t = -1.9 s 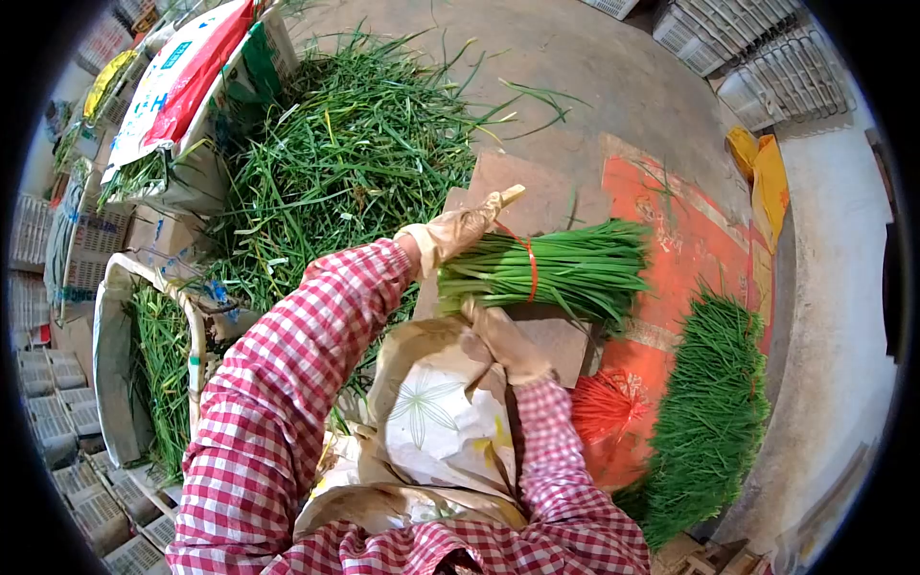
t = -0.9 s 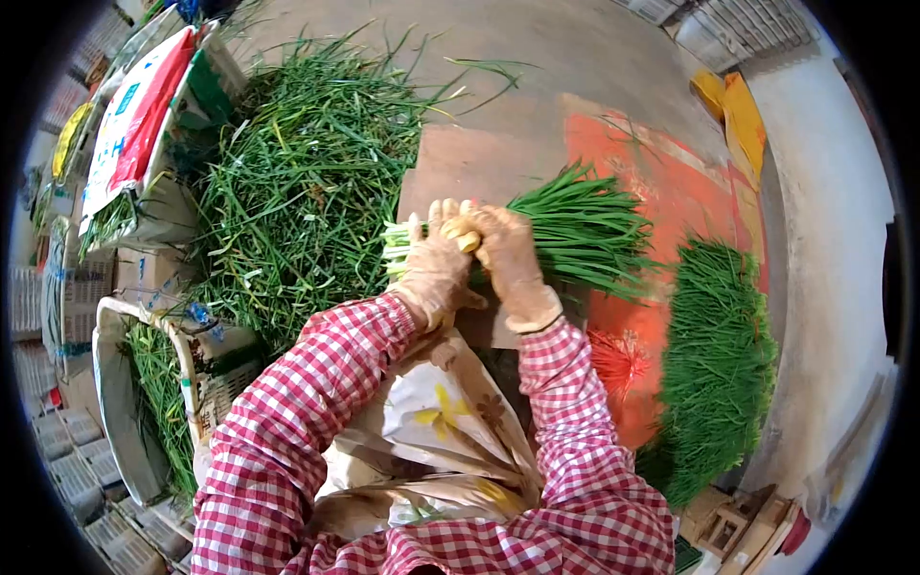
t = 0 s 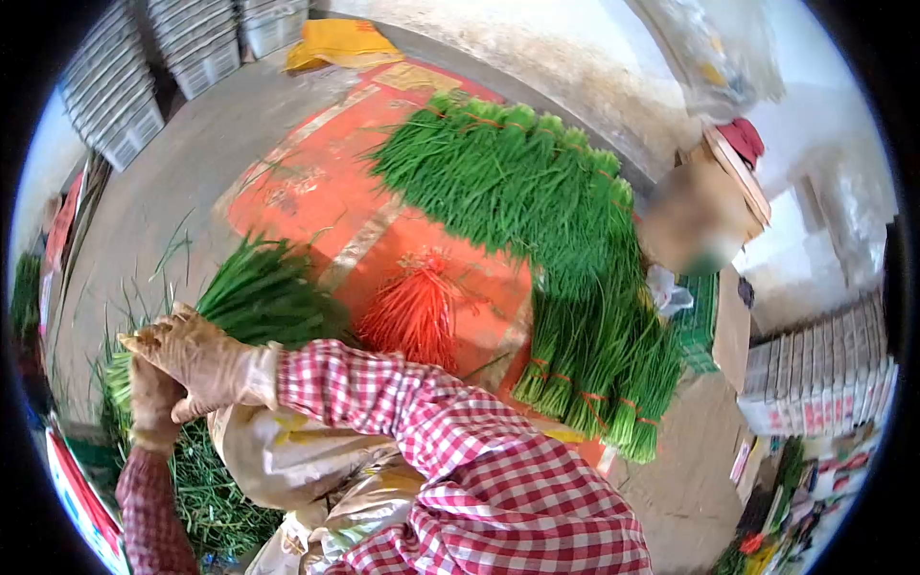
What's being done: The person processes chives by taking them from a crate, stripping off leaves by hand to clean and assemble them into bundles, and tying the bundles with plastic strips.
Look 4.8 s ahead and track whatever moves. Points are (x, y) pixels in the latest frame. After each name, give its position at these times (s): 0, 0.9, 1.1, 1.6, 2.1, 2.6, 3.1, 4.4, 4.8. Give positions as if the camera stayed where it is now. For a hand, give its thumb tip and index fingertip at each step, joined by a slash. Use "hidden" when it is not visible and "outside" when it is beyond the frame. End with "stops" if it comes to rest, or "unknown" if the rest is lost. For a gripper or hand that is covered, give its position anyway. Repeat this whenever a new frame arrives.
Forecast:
tied chive bundle: (230, 316) (514, 269) (613, 278) (629, 382) hidden hidden hidden hidden hidden
left hand: (180, 376)/(170, 340) (180, 310)/(169, 272) (112, 377)/(102, 366) (172, 446)/(160, 427) (210, 429)/(195, 409) outside outside outside outside
right hand: (183, 410)/(138, 332) (496, 264)/(467, 258) (592, 291)/(595, 273) (617, 393)/(640, 383) (496, 310)/(500, 308) (428, 277)/(439, 263) (447, 262)/(454, 266) (227, 356)/(217, 360) (243, 383)/(229, 368)

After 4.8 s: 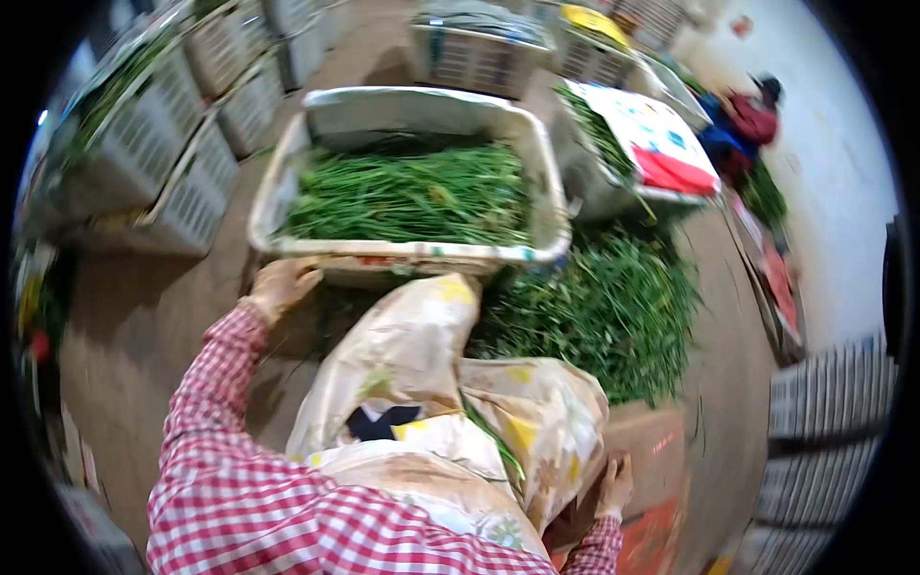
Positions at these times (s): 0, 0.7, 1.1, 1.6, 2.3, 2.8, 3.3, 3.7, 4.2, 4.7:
red plastic strip: (662, 448) (676, 432) (632, 459) (627, 458) hidden hidden hidden (659, 441) stops
white crate of chives: (410, 187) (407, 190) (407, 190) (407, 190) (399, 203) (402, 219) (413, 219) (411, 210) (417, 200) (422, 195)
left hand: (320, 274)/(315, 266) (613, 459)/(636, 446) (570, 492)/(573, 476) (576, 423)/(597, 379) (264, 216)/(252, 223) (264, 219)/(258, 227) (391, 230)/(397, 189) (420, 269)/(435, 233) (427, 260)/(432, 249) (435, 244)/(441, 249)
right hand: (613, 463)/(628, 455) (654, 444)/(665, 439) (644, 443)/(657, 438) (649, 443)/(653, 446) (467, 194)/(474, 183) (477, 166)/(486, 153) (534, 215)/(572, 205) (544, 208)/(574, 194) (546, 206)/(578, 192) (550, 207)/(582, 198)

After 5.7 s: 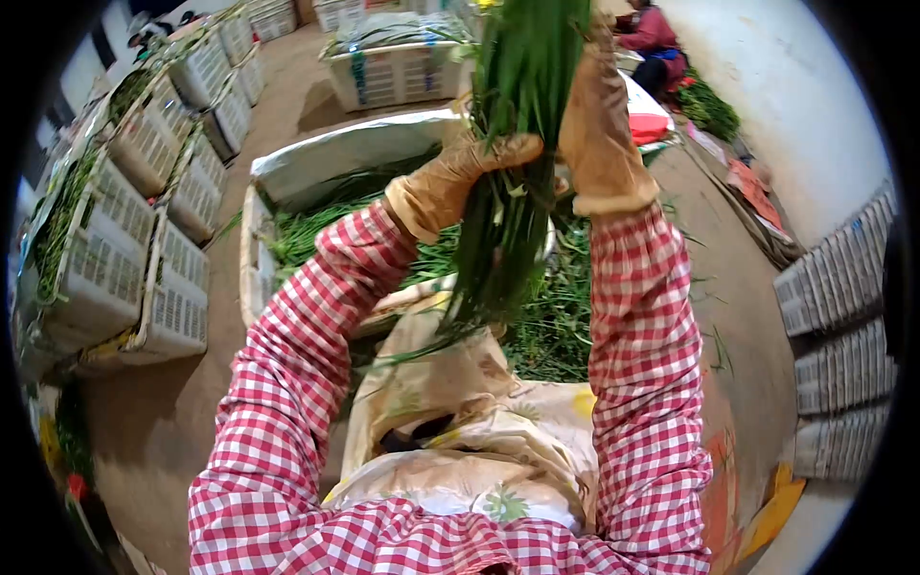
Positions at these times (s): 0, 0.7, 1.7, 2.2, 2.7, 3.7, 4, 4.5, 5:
loose handful of chives: (515, 151) (660, 255) (673, 230) (662, 251) (686, 274) (465, 394) (462, 404) (463, 401) (445, 391)
left hand: (522, 150)/(539, 148) (629, 223)/(653, 218) (544, 357)/(555, 366) (531, 393)/(523, 385) (603, 259)/(665, 297) (426, 444)/(439, 424) (438, 461)/(445, 437) (438, 450)/(446, 434) (429, 465)/(432, 440)
right hand: (542, 45)/(518, 43) (726, 321)/(761, 256) (711, 201)/(714, 199) (711, 220)/(704, 218) (732, 276)/(728, 274) (630, 311)/(591, 297) (651, 272)/(637, 268) (544, 346)/(534, 358) (757, 243)/(753, 230)

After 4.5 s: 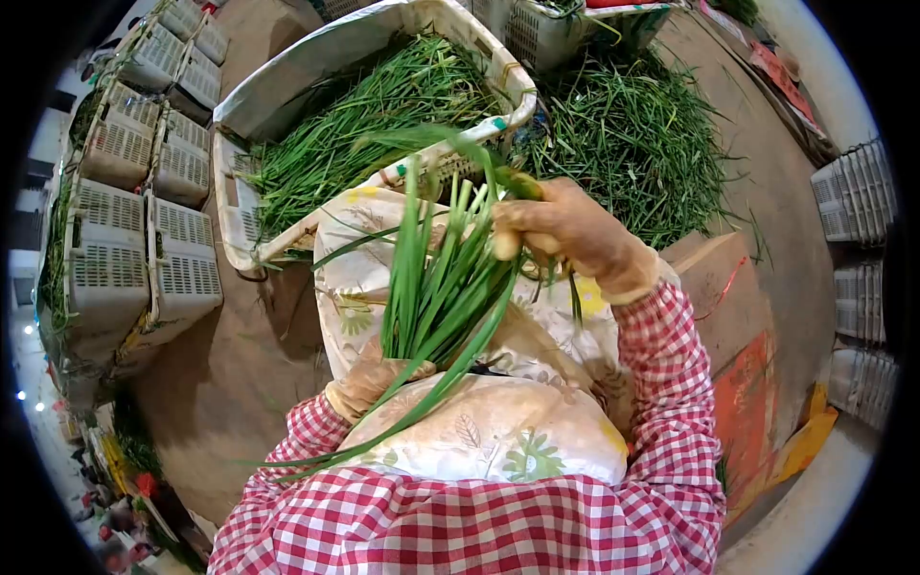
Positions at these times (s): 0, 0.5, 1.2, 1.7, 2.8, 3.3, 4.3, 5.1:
loose handful of chives: (436, 295) (426, 285) (430, 296) (428, 298) (445, 294) (463, 291) (422, 285) (445, 287)
left hand: (407, 357)/(422, 336) (413, 374)/(418, 344) (411, 365)/(407, 338) (409, 371)/(412, 345) (398, 350)/(401, 318) (426, 341)/(431, 320) (357, 307)/(398, 298) (376, 333)/(410, 297)
right hand: (497, 207)/(494, 228) (792, 96)/(784, 79) (562, 249)/(573, 237) (529, 209)/(535, 211) (554, 212)/(541, 187) (617, 234)/(635, 243) (462, 361)/(466, 358) (511, 214)/(510, 211)

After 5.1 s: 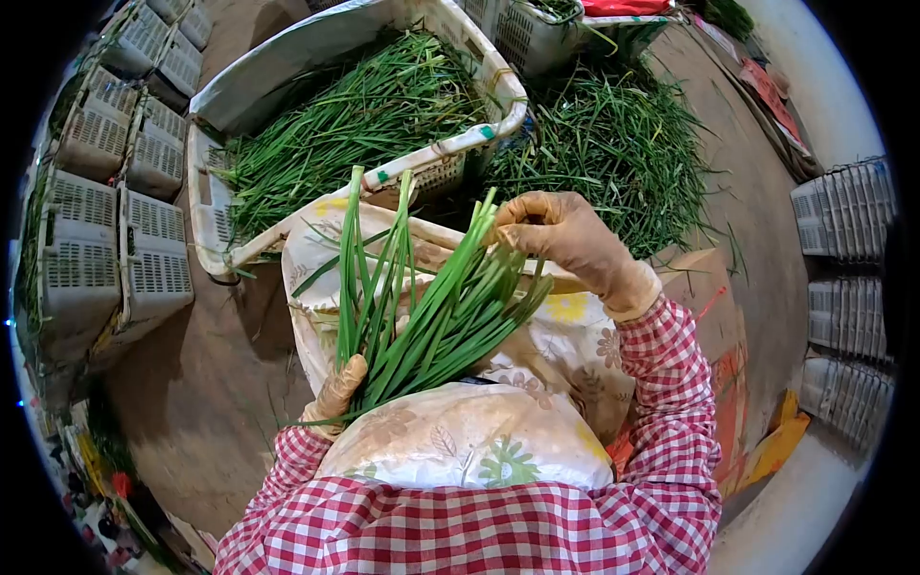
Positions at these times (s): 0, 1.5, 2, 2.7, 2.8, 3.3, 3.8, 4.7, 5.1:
loose handful of chives: (428, 309) (494, 262) (465, 285) (415, 293) (414, 287) (429, 302) (435, 307) (410, 300) (413, 301)
left hand: (359, 360)/(391, 316) (452, 387)/(465, 302) (418, 339)/(452, 286) (401, 329)/(416, 307) (385, 321)/(410, 311) (397, 351)/(415, 326) (394, 335)/(412, 320) (362, 305)/(398, 303) (353, 310)/(390, 306)
right hand: (502, 241)/(500, 235) (512, 211)/(455, 198) (517, 147)/(471, 143) (418, 307)/(430, 304) (414, 358)/(421, 367) (549, 169)/(562, 156) (550, 142)/(555, 142) (473, 390)/(482, 390) (551, 177)/(555, 147)

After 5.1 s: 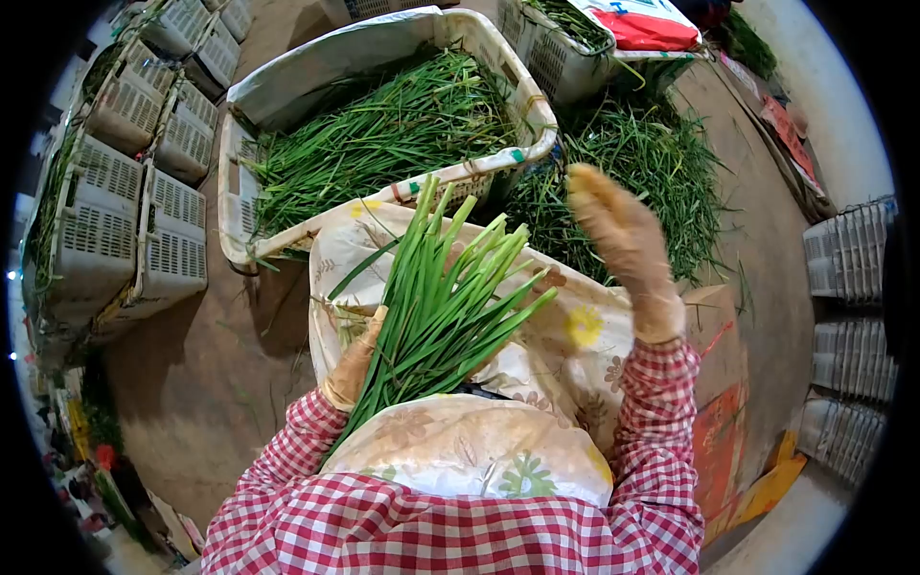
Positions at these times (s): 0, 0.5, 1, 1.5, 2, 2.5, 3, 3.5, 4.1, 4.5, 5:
loose handful of chives: (434, 309) (433, 313) (420, 303) (423, 309) (409, 305) (406, 298) (429, 295) (451, 312) (456, 301) (444, 313) (450, 323)
left hand: (376, 311)/(412, 312) (377, 314)/(418, 309) (359, 311)/(405, 301) (351, 312)/(399, 298) (326, 316)/(375, 297) (327, 306)/(388, 290) (395, 341)/(416, 306) (416, 339)/(437, 318) (417, 312)/(445, 317) (417, 307)/(441, 313) (430, 310)/(457, 315)
right hand: (579, 202)/(583, 174) (555, 184)/(570, 201) (616, 177)/(598, 173) (522, 184)/(530, 176) (548, 236)/(545, 252) (510, 260)/(503, 273) (644, 156)/(627, 160) (627, 162)/(611, 152) (526, 210)/(525, 186) (494, 250)/(498, 233) (502, 236)/(508, 233)

